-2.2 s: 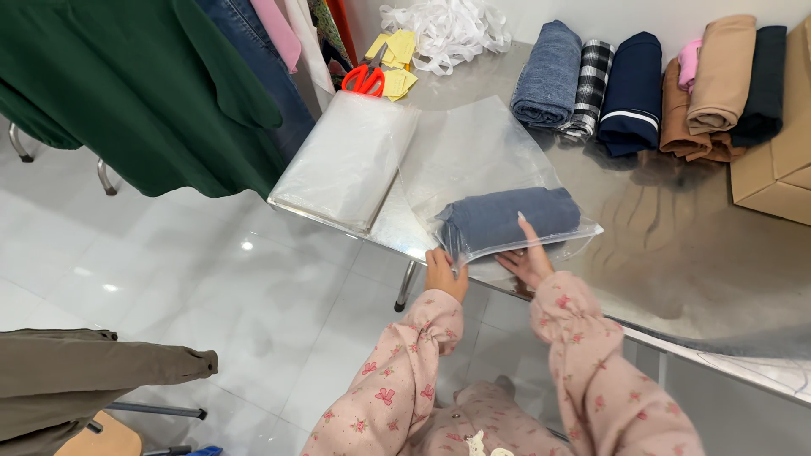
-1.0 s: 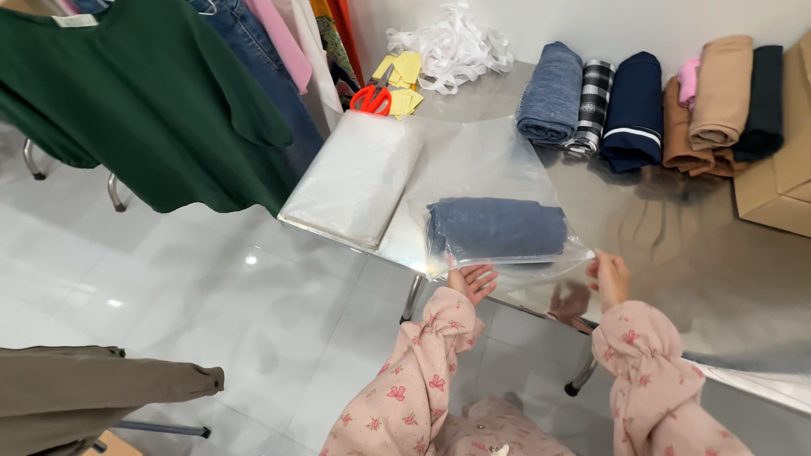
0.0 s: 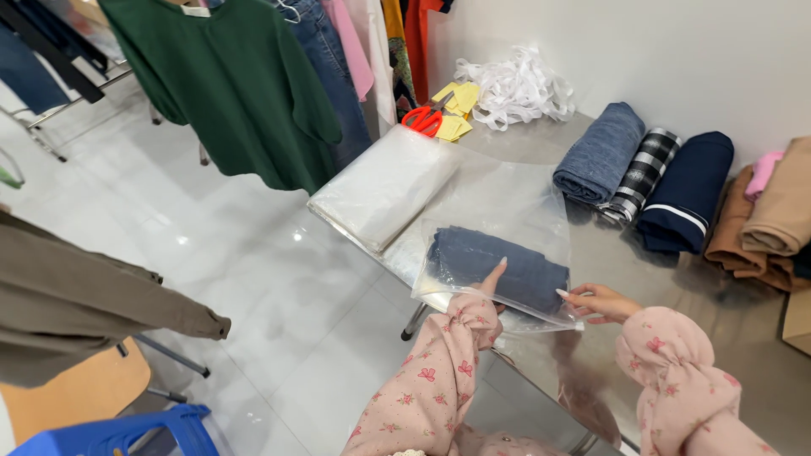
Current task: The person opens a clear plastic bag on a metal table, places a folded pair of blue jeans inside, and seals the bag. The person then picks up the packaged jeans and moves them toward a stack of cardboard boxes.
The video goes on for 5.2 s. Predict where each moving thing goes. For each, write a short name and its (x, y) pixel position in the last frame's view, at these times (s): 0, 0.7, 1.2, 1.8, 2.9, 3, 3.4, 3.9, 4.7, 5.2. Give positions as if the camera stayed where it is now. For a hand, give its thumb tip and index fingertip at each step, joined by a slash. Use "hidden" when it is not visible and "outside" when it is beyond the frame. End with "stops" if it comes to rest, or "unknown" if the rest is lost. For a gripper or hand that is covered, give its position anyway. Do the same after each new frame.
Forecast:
clear plastic zip bag: (501, 243) (497, 245) (494, 234) (484, 238) (488, 246) (487, 245) (483, 246) (488, 236) (507, 243) (511, 247)
folded dark blue jeans: (499, 269) (497, 271) (488, 260) (473, 249) (479, 257) (479, 257) (477, 258) (481, 235) (500, 243) (496, 244)
left hand: (510, 270)/(489, 294) (501, 265)/(480, 292) (503, 253)/(476, 277) (479, 244)/(454, 274) (488, 255)/(453, 274) (486, 255)/(453, 274) (487, 256)/(456, 276) (487, 228)/(454, 257) (477, 256)/(473, 258) (430, 252)/(422, 223)
right hand: (558, 294)/(568, 295) (557, 316)/(563, 304) (554, 314)/(558, 314) (530, 332)/(536, 333) (537, 316)/(551, 324) (535, 315)/(549, 325) (537, 306)/(546, 312) (527, 315)/(533, 315) (546, 304)/(567, 295) (450, 276)/(451, 236)

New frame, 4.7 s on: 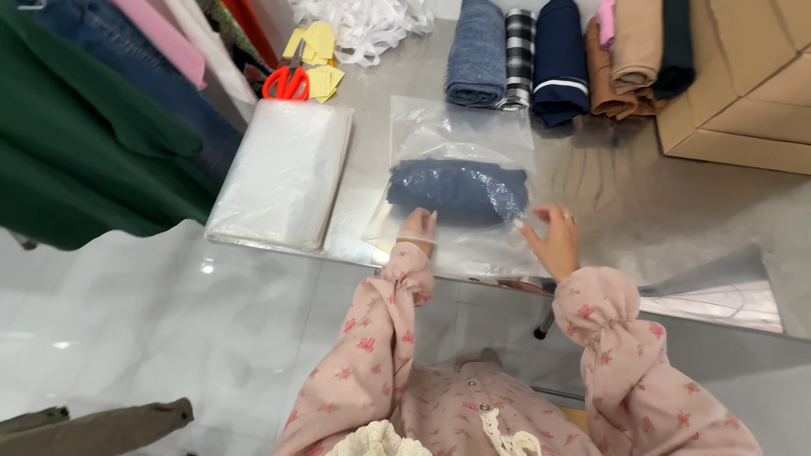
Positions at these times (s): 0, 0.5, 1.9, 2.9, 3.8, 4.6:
folded dark blue jeans: (456, 191) (460, 198) (449, 165) stops
left hand: (436, 213)/(431, 217) (388, 231)/(365, 205) (388, 242)/(389, 248) (499, 275)/(498, 261) (514, 276)/(506, 249) (445, 216)/(426, 205)
right hand: (519, 228)/(532, 211) (424, 246)/(408, 207) (470, 177)/(455, 148) (535, 230)/(545, 217) (535, 216)/(533, 217) (541, 220)/(538, 233)

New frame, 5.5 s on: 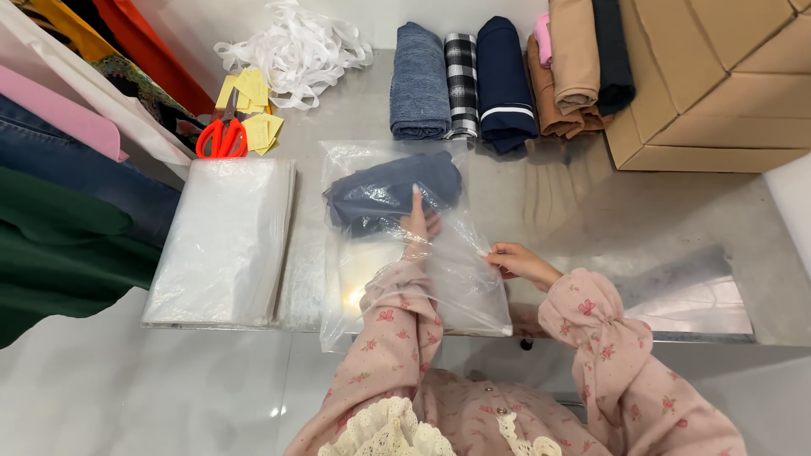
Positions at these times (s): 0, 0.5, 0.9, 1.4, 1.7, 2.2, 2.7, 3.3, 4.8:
clear plastic zip bag: (408, 241) (401, 245) (401, 239) (402, 230) (396, 235) (387, 234) (391, 235) (392, 244) (398, 256)
folded dark blue jeans: (393, 193) (396, 186) (393, 179) (400, 163) (396, 161) (401, 169) stops
left hand: (416, 183)/(420, 206) (352, 178)/(356, 201) (399, 167)/(383, 209) (400, 172)/(399, 193) (386, 182)/(388, 175) (401, 238)/(407, 227) (385, 289)/(393, 288) (305, 329)/(333, 326) (511, 339)/(509, 351)
right hand: (484, 258)/(491, 263) (460, 247)/(465, 239) (459, 246)/(468, 243) (461, 237)/(465, 234) (459, 255)/(461, 265) (440, 303)/(444, 313) (476, 316)/(473, 317) (495, 315)/(495, 319) (497, 333)/(502, 351)

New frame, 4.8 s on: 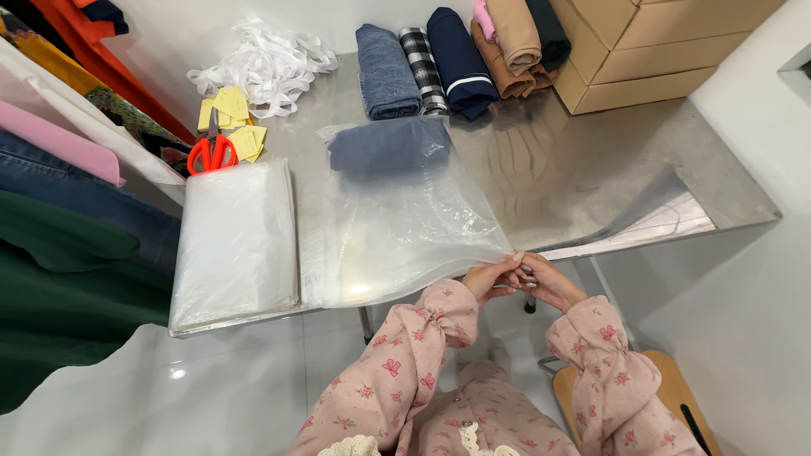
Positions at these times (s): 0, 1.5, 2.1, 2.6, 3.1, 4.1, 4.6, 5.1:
left hand: (522, 258)/(522, 271) (497, 248)/(506, 262) (489, 253)/(494, 258) (475, 248)/(485, 253) (353, 274)/(353, 281) (325, 252)/(324, 249) (320, 201)/(322, 211) (330, 178)/(324, 181)
right hand: (508, 257)/(517, 271) (501, 245)/(505, 265) (511, 243)/(521, 260) (495, 240)/(505, 257) (511, 237)/(527, 250) (480, 222)/(477, 222) (465, 175)/(462, 187) (468, 154)/(471, 158)

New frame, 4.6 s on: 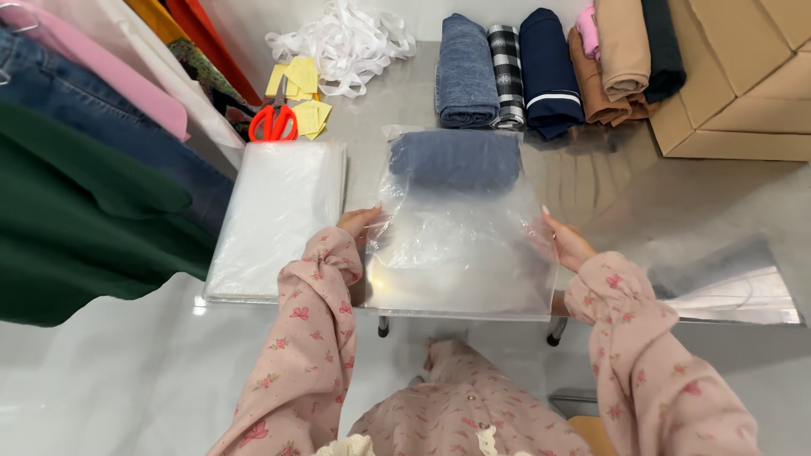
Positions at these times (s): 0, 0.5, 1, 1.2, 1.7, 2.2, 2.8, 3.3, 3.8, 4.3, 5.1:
clear plastic zip bag: (459, 222) (478, 203) (505, 128) (501, 87) (487, 176) (490, 184) (487, 202) (500, 176) (492, 151) (492, 154) (493, 175)
folded dark blue jeans: (455, 162) (467, 156) (484, 134) (485, 98) (479, 176) (485, 180) (482, 197) (490, 177) (486, 160) (486, 158) (488, 171)
left hand: (381, 203)/(379, 211) (395, 180)/(388, 181) (396, 96)/(396, 104) (389, 100)/(387, 108) (396, 228)/(395, 229) (418, 192)/(405, 210) (410, 236)/(411, 244) (464, 169)/(455, 159) (453, 192)/(454, 169) (476, 180)/(477, 160) (446, 210)/(402, 191)
right hand: (540, 208)/(532, 219) (548, 184)/(549, 188) (584, 99)/(580, 110) (579, 104)/(574, 117) (567, 221)/(555, 231) (556, 205)/(554, 207) (558, 226)/(555, 237) (498, 178)/(506, 156) (497, 190)/(502, 163) (478, 180)/(473, 166) (513, 203)/(547, 178)

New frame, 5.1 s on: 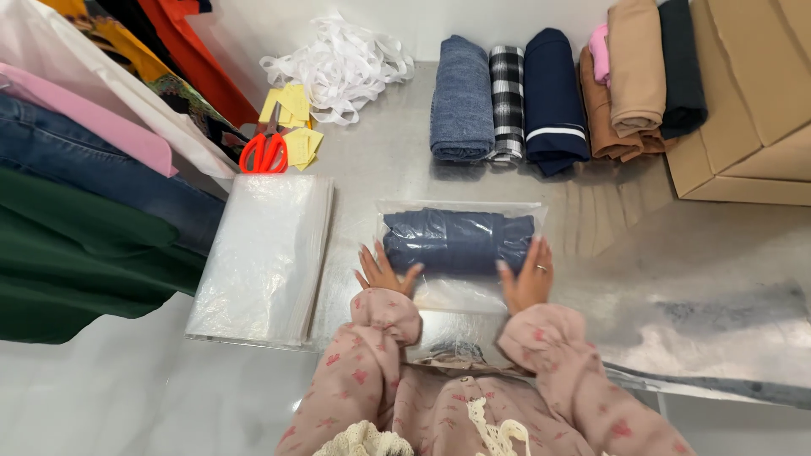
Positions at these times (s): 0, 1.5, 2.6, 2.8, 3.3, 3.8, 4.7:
clear plastic zip bag: (459, 253) (269, 262) (355, 272) (355, 272) hidden hidden hidden
folded dark blue jeans: (457, 242) (256, 255) (363, 281) (363, 281) hidden hidden hidden
left hand: (424, 265)/(376, 242) (243, 258)/(243, 267) (550, 139)/(549, 139) (646, 105)/(639, 106) outside outside outside
right hand: (498, 262)/(537, 235) (321, 218)/(347, 206) outside outside outside outside outside

